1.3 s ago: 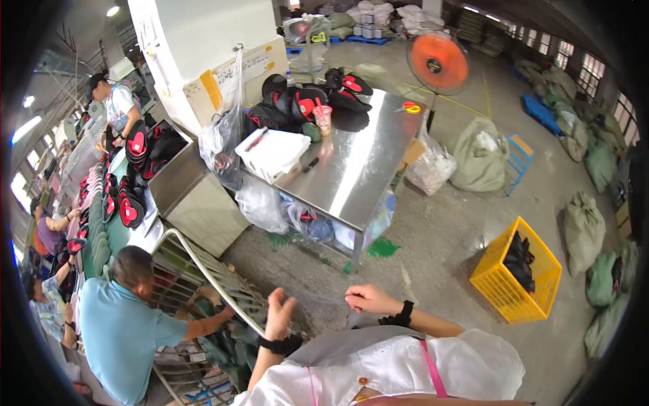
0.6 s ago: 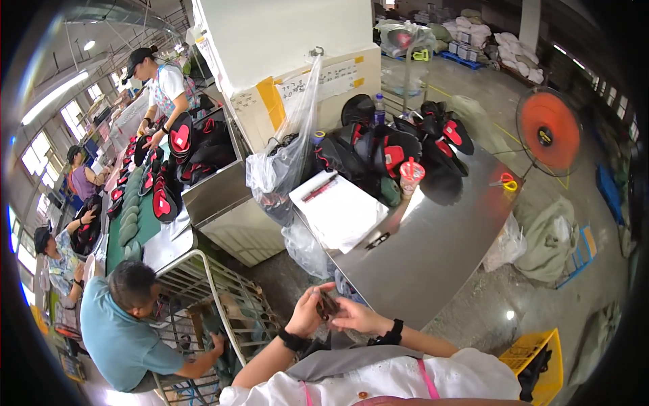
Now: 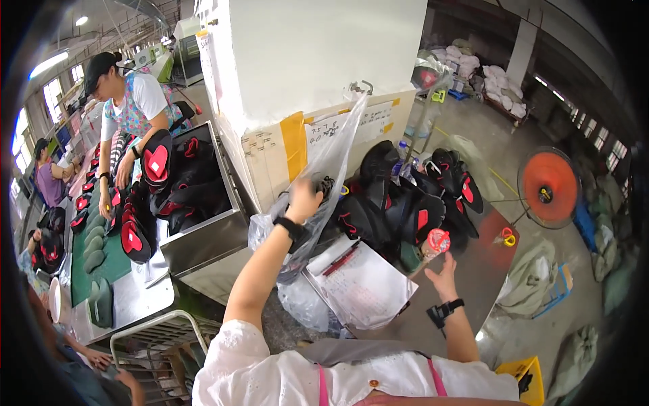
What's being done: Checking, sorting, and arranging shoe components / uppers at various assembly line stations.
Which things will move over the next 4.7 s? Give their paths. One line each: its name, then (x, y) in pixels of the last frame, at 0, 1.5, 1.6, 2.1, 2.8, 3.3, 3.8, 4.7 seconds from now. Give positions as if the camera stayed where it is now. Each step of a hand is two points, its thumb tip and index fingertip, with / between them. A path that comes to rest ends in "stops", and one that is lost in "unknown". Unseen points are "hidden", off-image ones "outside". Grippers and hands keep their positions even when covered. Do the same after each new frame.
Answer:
drink cup with red lid and straw: (433, 247) (315, 222) (296, 226) (258, 340) (274, 359) (276, 363) (274, 360) (251, 352)
left hand: (322, 191)/(312, 178) (283, 321)/(286, 316) (273, 334)/(275, 328) (286, 367)/(246, 348) (299, 359)/(263, 349) (302, 362)/(266, 352) (296, 362)/(260, 350) (278, 356)/(244, 340)
right hand: (428, 272)/(448, 253) (320, 229)/(323, 175) (296, 238)/(295, 193) (270, 357)/(253, 327) (282, 364)/(280, 355) (282, 363)/(283, 358) (282, 363)/(280, 357) (257, 353)/(257, 347)

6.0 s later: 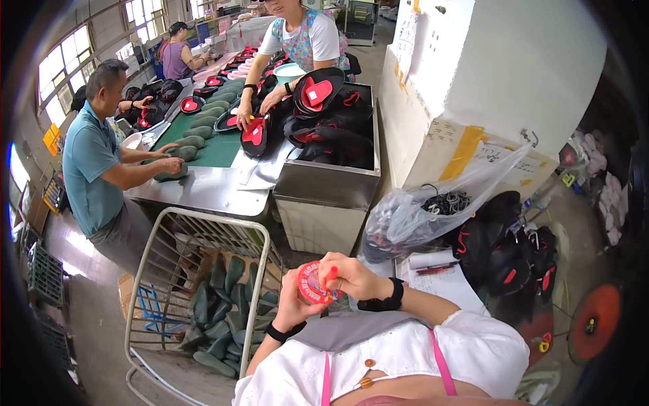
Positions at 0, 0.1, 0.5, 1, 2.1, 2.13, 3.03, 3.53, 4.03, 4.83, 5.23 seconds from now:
drink cup with red lid and straw: (317, 283) (321, 284) (323, 285) (360, 290) (373, 318) (373, 318) (316, 320) (315, 337) (317, 279) (264, 152) (243, 163)
left hand: (328, 300)/(312, 268) (333, 302)/(316, 270) (341, 303)/(314, 269) (368, 306)/(343, 261) (377, 321)/(349, 281) (377, 322)/(348, 282) (328, 319)/(282, 291) (328, 342)/(283, 304) (326, 306)/(296, 249) (278, 172)/(257, 154) (260, 177)/(233, 166)
right hand: (326, 287)/(326, 283) (329, 285)/(330, 280) (332, 294)/(333, 284) (373, 322)/(375, 306) (387, 349)/(387, 353) (387, 350)/(387, 353) (330, 356)/(324, 357) (326, 371)/(320, 369) (320, 302)/(319, 285) (266, 143)/(268, 132) (246, 153)/(246, 146)

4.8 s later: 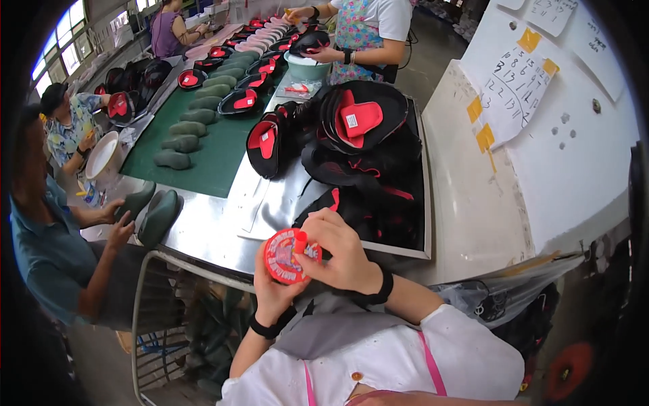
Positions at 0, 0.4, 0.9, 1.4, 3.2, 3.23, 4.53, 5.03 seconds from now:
drink cup with red lid and straw: (291, 257) (255, 257) (249, 238) (213, 251) (224, 264) (225, 263) (230, 235) (227, 226)
left hand: (311, 278)/(274, 240) (281, 272)/(237, 246) (272, 247)/(227, 229) (230, 251)/(186, 250) (244, 266)/(200, 260) (245, 267)/(200, 259) (221, 230)/(218, 224) (242, 236)/(217, 219)
right hand: (299, 255)/(303, 240) (260, 251)/(259, 237) (252, 231)/(240, 206) (262, 274)/(247, 245) (263, 278)/(256, 253) (261, 278)/(255, 251) (258, 248)/(258, 231) (266, 252)/(263, 241)

